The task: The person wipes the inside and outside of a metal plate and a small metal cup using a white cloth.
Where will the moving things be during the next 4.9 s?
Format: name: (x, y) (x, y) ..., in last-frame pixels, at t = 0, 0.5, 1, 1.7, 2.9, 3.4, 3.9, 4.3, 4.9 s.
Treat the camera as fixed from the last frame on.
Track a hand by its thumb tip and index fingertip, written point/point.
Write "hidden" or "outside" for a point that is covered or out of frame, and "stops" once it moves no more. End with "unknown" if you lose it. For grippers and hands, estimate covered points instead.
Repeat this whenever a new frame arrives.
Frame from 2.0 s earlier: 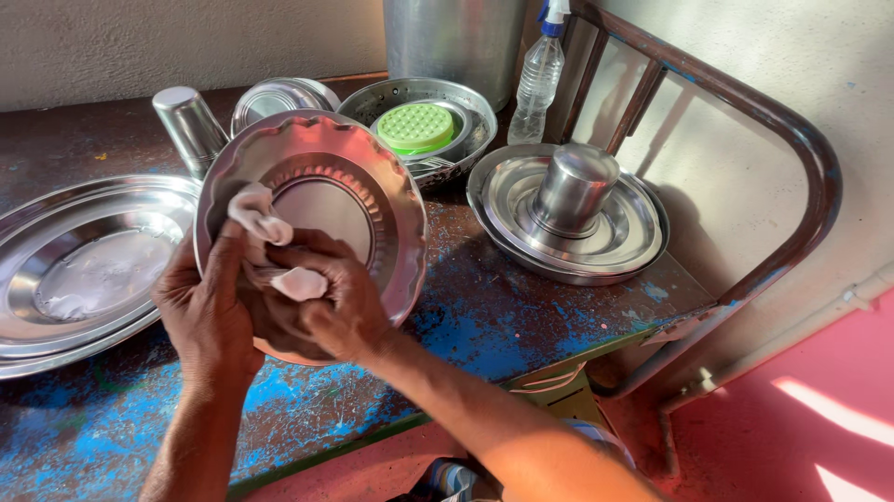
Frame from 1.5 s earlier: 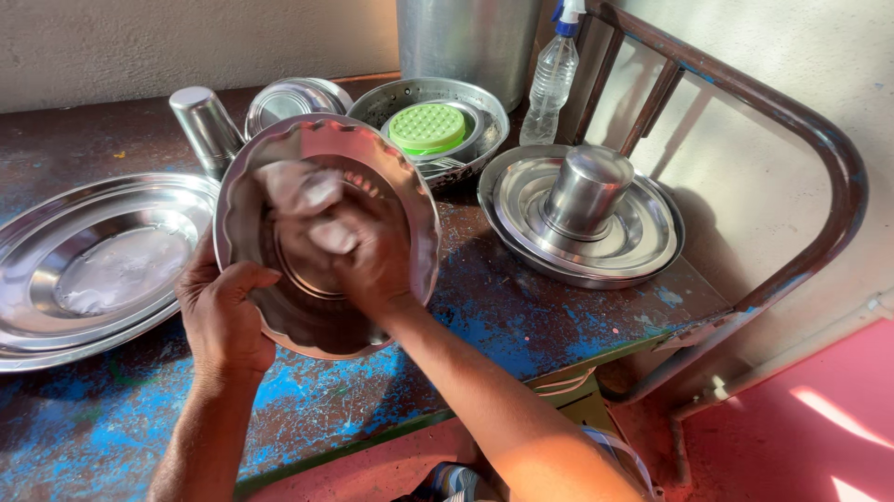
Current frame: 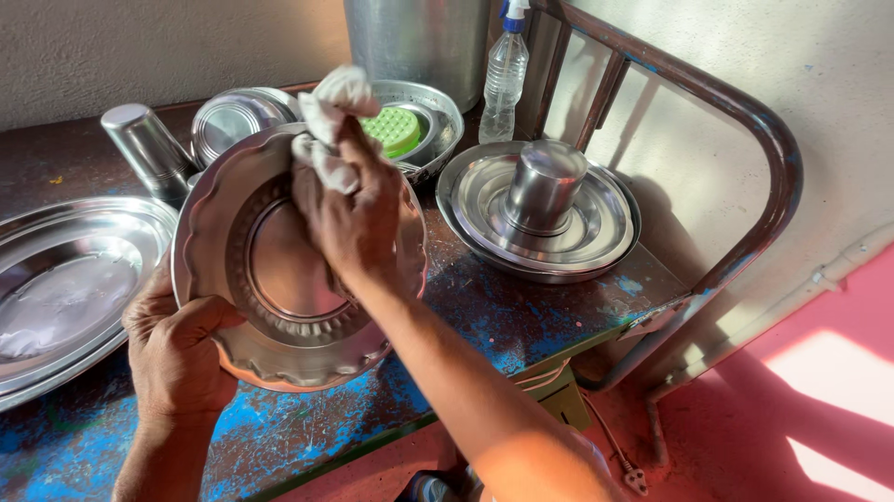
scalloped steel plate: (298, 258) (298, 252) (248, 277) (285, 273) (243, 262) (280, 266) (262, 262) (271, 255) (257, 260)
white cloth: (332, 128) (341, 162) (94, 209) (302, 153) (283, 327) (218, 216) (293, 252) (319, 224) (342, 260)
left hand: (234, 314)/(219, 236) (250, 308)/(241, 256) (174, 294)/(152, 213) (212, 320)/(201, 240) (172, 316)/(141, 228) (203, 320)/(192, 248) (188, 277)/(169, 230) (193, 269)/(182, 232) (185, 309)/(164, 241)
right hand: (321, 144)/(311, 98) (357, 169)/(355, 119) (175, 223)/(166, 150) (304, 179)/(281, 164) (269, 336)/(252, 311) (224, 234)/(207, 176) (288, 304)/(290, 227) (315, 235)/(307, 201) (347, 265)/(334, 236)

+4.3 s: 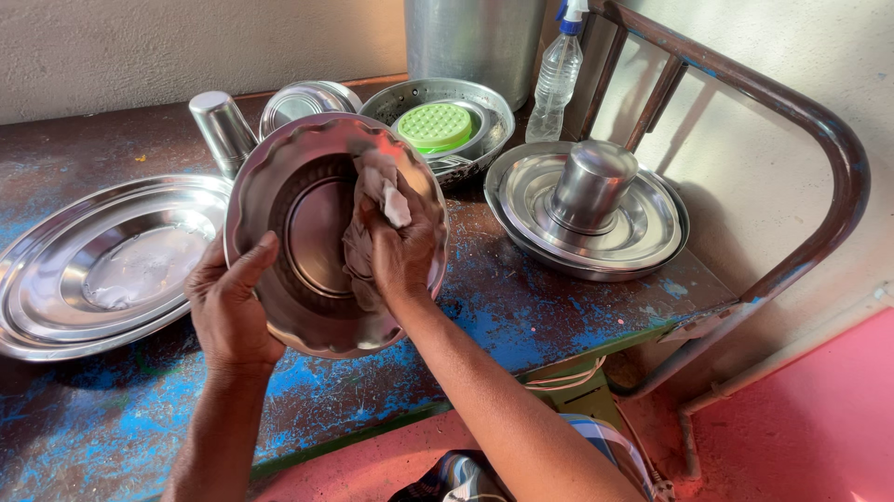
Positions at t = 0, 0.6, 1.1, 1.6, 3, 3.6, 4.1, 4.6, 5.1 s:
scalloped steel plate: (335, 234) (321, 239) (341, 246) (345, 239) (335, 237) (334, 245) (320, 238) (335, 231) (340, 205)
white cloth: (376, 209) (393, 244) (394, 223) (293, 270) (271, 231) (289, 238) (337, 265) (322, 275) (382, 221)
left hand: (270, 242)/(261, 209) (258, 279)/(243, 217) (266, 246)/(255, 211) (260, 237)/(257, 218) (268, 280)/(264, 223) (265, 266)/(256, 216) (253, 244)/(240, 212) (273, 270)/(258, 231) (275, 272)/(266, 227)
right hand: (372, 220)/(366, 187) (397, 250)/(388, 222) (409, 254)/(400, 213) (292, 271)/(284, 231) (291, 266)/(270, 235) (306, 280)/(292, 248) (334, 294)/(315, 270) (362, 311)/(340, 287) (391, 239)/(382, 224)

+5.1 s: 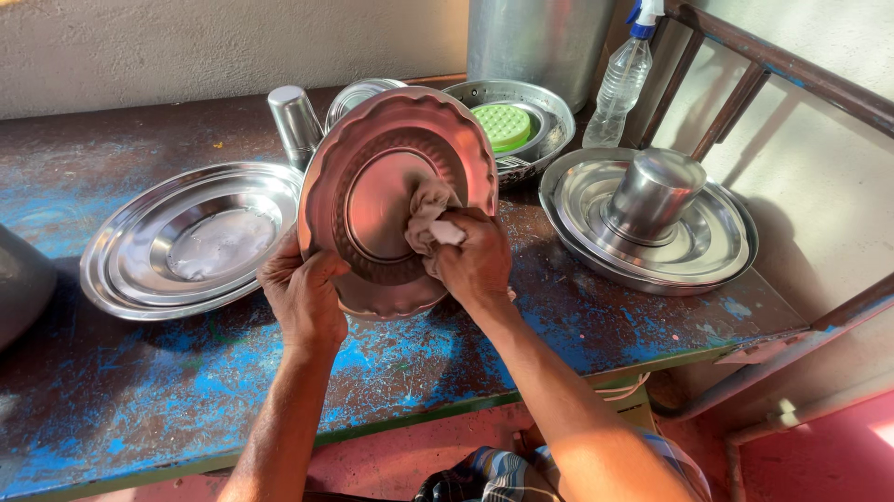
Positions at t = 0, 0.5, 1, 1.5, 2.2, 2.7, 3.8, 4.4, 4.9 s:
scalloped steel plate: (397, 202) (417, 219) (391, 214) (391, 229) (386, 229) (389, 233) (392, 229) (397, 218) (398, 213)
white cloth: (433, 220) (408, 230) (383, 274) (354, 248) (393, 221) (387, 220) (390, 130) (463, 138) (452, 174)
left hand: (333, 261)/(328, 219) (354, 242)/(347, 215) (328, 226)/(326, 216) (319, 233)/(321, 218) (325, 237)/(321, 219) (327, 238)/(324, 218) (337, 226)/(345, 190) (333, 228)/(351, 181) (329, 240)/(321, 186)
right hand: (440, 238)/(433, 224) (408, 247)/(404, 240) (404, 289)/(390, 262) (362, 280)/(352, 251) (407, 252)/(399, 231) (398, 239)/(402, 216) (401, 146)/(394, 94) (441, 162)/(447, 135) (463, 199)/(453, 185)

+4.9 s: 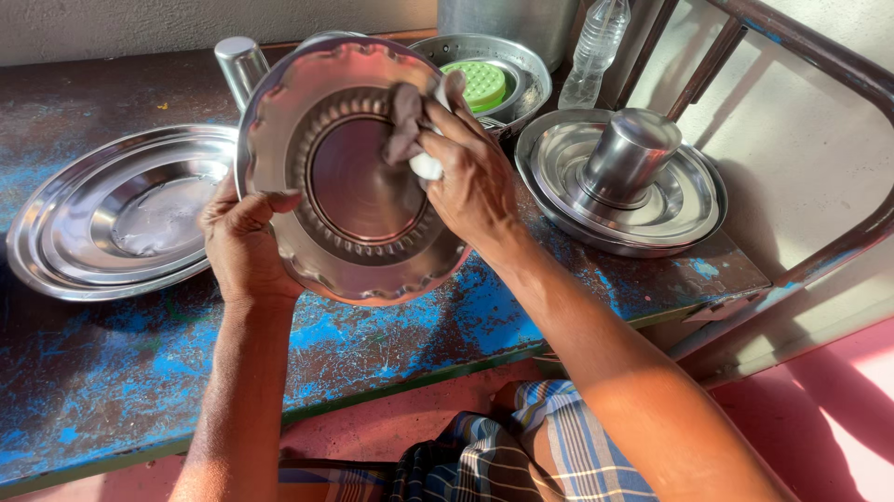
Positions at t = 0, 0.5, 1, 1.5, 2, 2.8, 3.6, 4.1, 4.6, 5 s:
scalloped steel plate: (360, 172) (354, 149) (376, 191) (360, 195) (380, 162) (358, 183) (360, 189) (358, 191) (355, 193) (374, 190)
white cloth: (419, 128) (376, 163) (500, 136) (507, 141) (463, 127) (329, 155) (267, 223) (302, 165) (395, 104) (421, 78)
left hand: (283, 201)/(271, 140) (257, 178)/(255, 149) (273, 204)/(284, 203) (232, 182)/(247, 176) (298, 175)/(325, 184) (256, 169)/(297, 197) (258, 195)/(291, 193) (246, 183)/(291, 181) (217, 176)/(277, 161) (263, 163)/(308, 189)
right hand: (431, 157)/(420, 141) (397, 127)/(404, 112) (546, 122)/(523, 108) (504, 108)/(505, 96) (490, 110)/(470, 101) (349, 170)/(337, 137) (302, 260)/(286, 216) (312, 183)/(307, 138) (397, 108)/(381, 104) (430, 68)/(434, 64)

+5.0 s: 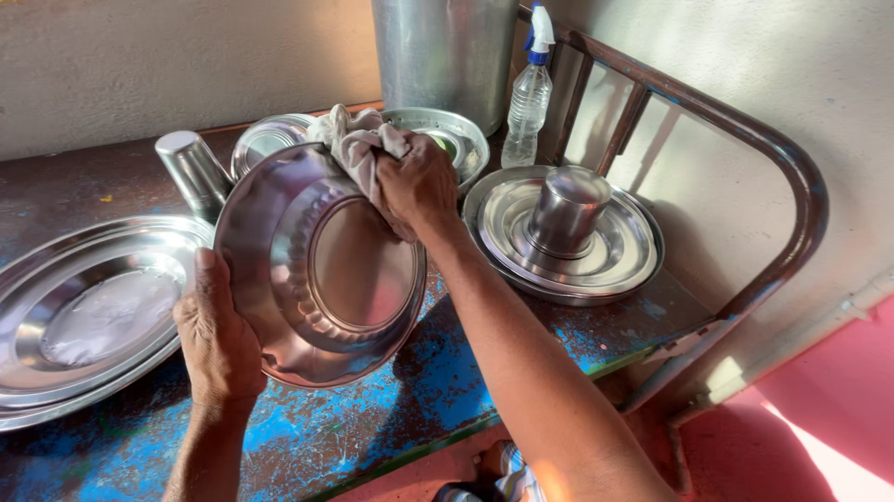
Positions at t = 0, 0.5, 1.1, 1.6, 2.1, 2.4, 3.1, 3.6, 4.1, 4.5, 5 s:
scalloped steel plate: (323, 265) (300, 273) (239, 271) (269, 289) (241, 212) (241, 235) (231, 220) (250, 222) (284, 250) (293, 245) (243, 234)
white cloth: (360, 153) (379, 177) (185, 324) (192, 196) (114, 297) (70, 240) (381, 149) (87, 277) (140, 266) (165, 309) (286, 309)
left hand: (203, 255)/(255, 271) (194, 272)/(239, 272) (102, 292)/(156, 281) (118, 283)/(160, 254) (92, 267)/(152, 227) (101, 261)/(155, 222) (45, 264)/(98, 210) (61, 260)/(126, 223) (102, 250)/(167, 216) (133, 288)/(175, 249) (103, 270)/(134, 237)
right hand: (367, 145)/(372, 140) (397, 191)/(387, 190) (244, 371)/(220, 323) (188, 232)/(195, 187) (141, 351)/(136, 298) (80, 287)/(107, 249) (394, 163)/(396, 140) (216, 301)/(218, 264) (178, 307)/(179, 276) (174, 349)/(187, 306) (274, 324)/(288, 295)

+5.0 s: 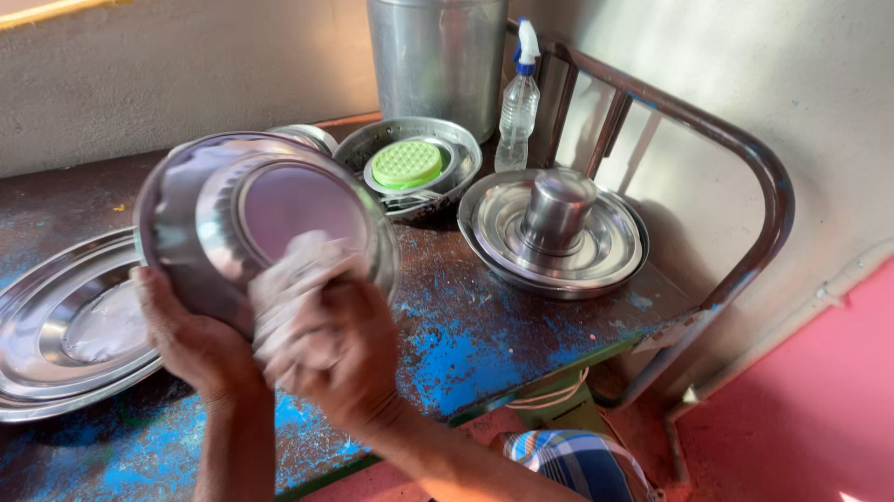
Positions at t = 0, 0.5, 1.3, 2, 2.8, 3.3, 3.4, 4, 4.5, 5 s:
scalloped steel plate: (265, 240) (298, 244) (387, 315) (385, 324) stops
white cloth: (303, 307) (326, 141) (386, 276) (347, 299) (387, 261) (360, 297) (351, 277) (334, 254) (391, 250) (387, 275)
left hand: (141, 274)/(165, 246) (200, 259)/(248, 259) (379, 396)/(378, 343) (308, 271)/(324, 271) (361, 301)/(295, 227) (273, 224)/(298, 202) (317, 218)/(308, 169) (222, 274)/(212, 235) (355, 266)/(340, 242) (330, 275)/(320, 277)
right hand: (292, 319)/(305, 294) (384, 160)/(364, 116) (408, 236)/(390, 231) (357, 284)/(346, 271) (419, 215)/(392, 181) (420, 202)/(411, 196) (398, 212)/(391, 199) (480, 197)/(463, 182) (440, 203)/(413, 183) (422, 214)/(411, 189)

